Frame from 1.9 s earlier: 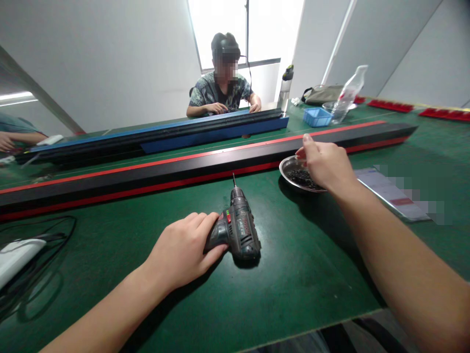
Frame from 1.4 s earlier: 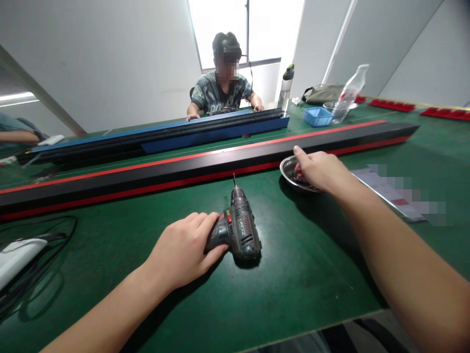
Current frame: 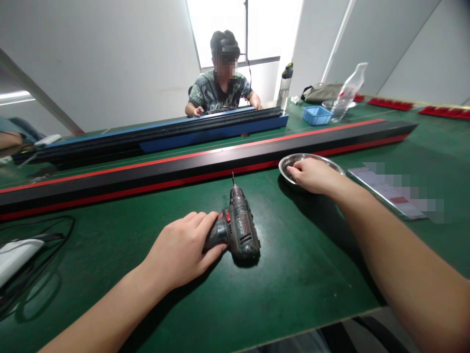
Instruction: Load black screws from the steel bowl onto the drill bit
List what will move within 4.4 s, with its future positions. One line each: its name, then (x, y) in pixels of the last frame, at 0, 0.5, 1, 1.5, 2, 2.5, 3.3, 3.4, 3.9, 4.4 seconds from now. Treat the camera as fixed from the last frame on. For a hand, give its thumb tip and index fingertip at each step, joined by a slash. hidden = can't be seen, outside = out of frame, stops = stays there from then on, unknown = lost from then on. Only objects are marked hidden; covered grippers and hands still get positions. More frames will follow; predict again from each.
black cordless drill: (238, 228) (238, 229) (239, 228) (238, 228) (239, 229) (239, 229) (240, 247) stops
small black screw: hidden hidden hidden hidden hidden (288, 162) (249, 172) (249, 174) (251, 180) (251, 179)
left hand: (220, 242)/(219, 221) (220, 243)/(218, 221) (220, 242)/(219, 221) (221, 242)/(219, 220) (220, 242)/(219, 221) (221, 242)/(219, 221) (219, 260)/(225, 233) stops
right hand: (287, 169)/(293, 180) (289, 169)/(292, 178) (290, 169)/(291, 174) (290, 171)/(289, 172) (298, 177)/(288, 173) (289, 166)/(286, 162) (250, 175)/(249, 163) (250, 175)/(248, 166) (251, 177)/(250, 176) (251, 176)/(249, 176)

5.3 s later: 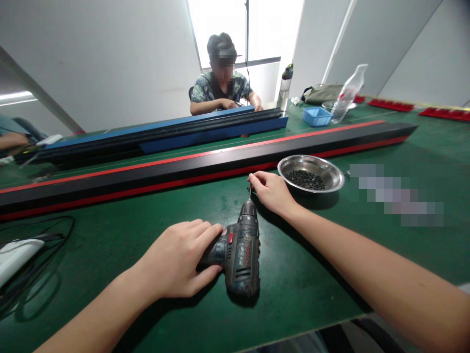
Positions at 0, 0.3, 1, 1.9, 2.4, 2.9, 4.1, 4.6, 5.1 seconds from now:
black cordless drill: (239, 252) (238, 252) (239, 253) (239, 251) (239, 252) (239, 236) (238, 228) stops
small black screw: (250, 183) (250, 183) (250, 185) (250, 185) (251, 186) (235, 181) (227, 177) stops
left hand: (217, 264)/(224, 236) (217, 264)/(224, 236) (217, 264)/(224, 236) (217, 262)/(224, 236) (217, 262)/(224, 235) (219, 250)/(220, 227) (224, 243)/(220, 221) stops
right hand: (250, 176)/(249, 186) (250, 176)/(248, 187) (249, 178)/(247, 181) (249, 180)/(247, 180) (250, 180)/(247, 180) (248, 182)/(247, 175) (247, 181)/(245, 176) stops

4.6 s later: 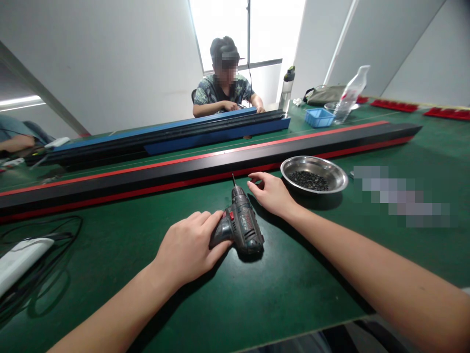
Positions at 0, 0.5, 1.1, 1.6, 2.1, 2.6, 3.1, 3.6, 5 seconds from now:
right hand: (249, 184)/(247, 178) (249, 184)/(247, 179) (249, 184)/(247, 179) (256, 177)/(252, 175) (285, 161)/(296, 165) (276, 172)/(288, 183) (277, 174)/(290, 186) (290, 167)/(293, 163) (288, 168)/(289, 173)

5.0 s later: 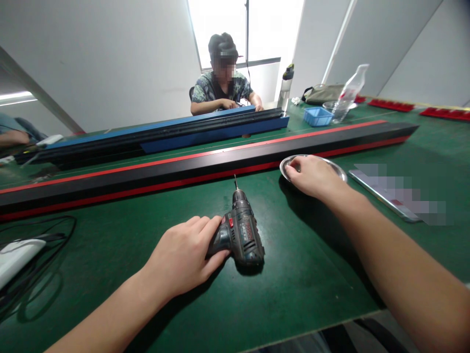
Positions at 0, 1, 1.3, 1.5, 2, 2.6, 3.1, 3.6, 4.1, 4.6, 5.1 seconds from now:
black cordless drill: (242, 233) (242, 234) (242, 233) (242, 233) (242, 234) (243, 233) (241, 233) (242, 247) (242, 252) stops
small black screw: hidden hidden hidden hidden hidden hidden (277, 161) (249, 179) (251, 181) stops
left hand: (223, 248)/(222, 225) (223, 248)/(223, 224) (222, 247)/(222, 225) (222, 247)/(222, 225) (223, 247)/(222, 224) (223, 247)/(223, 225) (222, 247)/(220, 227) (221, 261)/(225, 234) stops
right hand: (287, 167)/(289, 172) (284, 170)/(293, 182) (284, 171)/(291, 182) (284, 170)/(290, 179) (293, 177)/(286, 172) (290, 173)/(288, 172) (279, 165)/(275, 162) (252, 181)/(247, 177) (252, 181)/(248, 178) (252, 180)/(250, 181) (251, 180)/(250, 183)

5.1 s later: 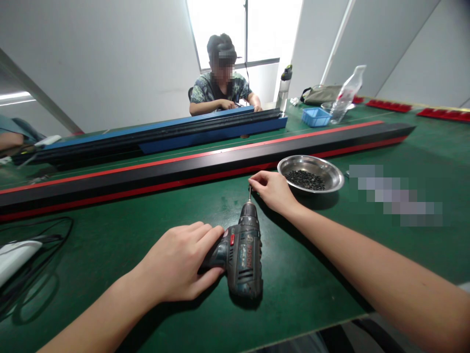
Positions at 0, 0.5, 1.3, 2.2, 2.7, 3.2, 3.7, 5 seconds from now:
black cordless drill: (240, 254) (241, 254) (241, 254) (241, 240) (239, 233) (238, 227) stops
small black screw: (250, 184) (250, 185) (250, 186) (237, 183) (229, 179) (230, 176) (230, 175) (229, 169)
left hand: (219, 266)/(223, 240) (219, 264)/(224, 239) (219, 265)/(225, 239) (221, 254)/(222, 230) (222, 248)/(221, 226) (220, 241)/(218, 220) (221, 241)/(216, 223) (221, 249)/(216, 224)

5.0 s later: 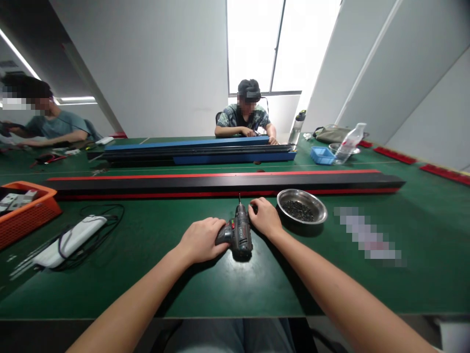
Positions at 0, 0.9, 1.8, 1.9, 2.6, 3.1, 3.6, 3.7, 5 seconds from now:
black cordless drill: (239, 234) (239, 232) (240, 241) (241, 242) (247, 258) stops
left hand: (227, 244)/(226, 229) (226, 243)/(227, 226) (228, 251)/(228, 232) (228, 251)/(229, 233) (233, 265)/(237, 242) stops
right hand: (250, 206)/(250, 206) (284, 192)/(285, 191) (287, 205)/(286, 210) (290, 207)/(287, 205) (264, 203)/(263, 199) (260, 203)/(258, 199) (264, 199)/(258, 203) (264, 200)/(257, 203) (261, 206)/(258, 208)

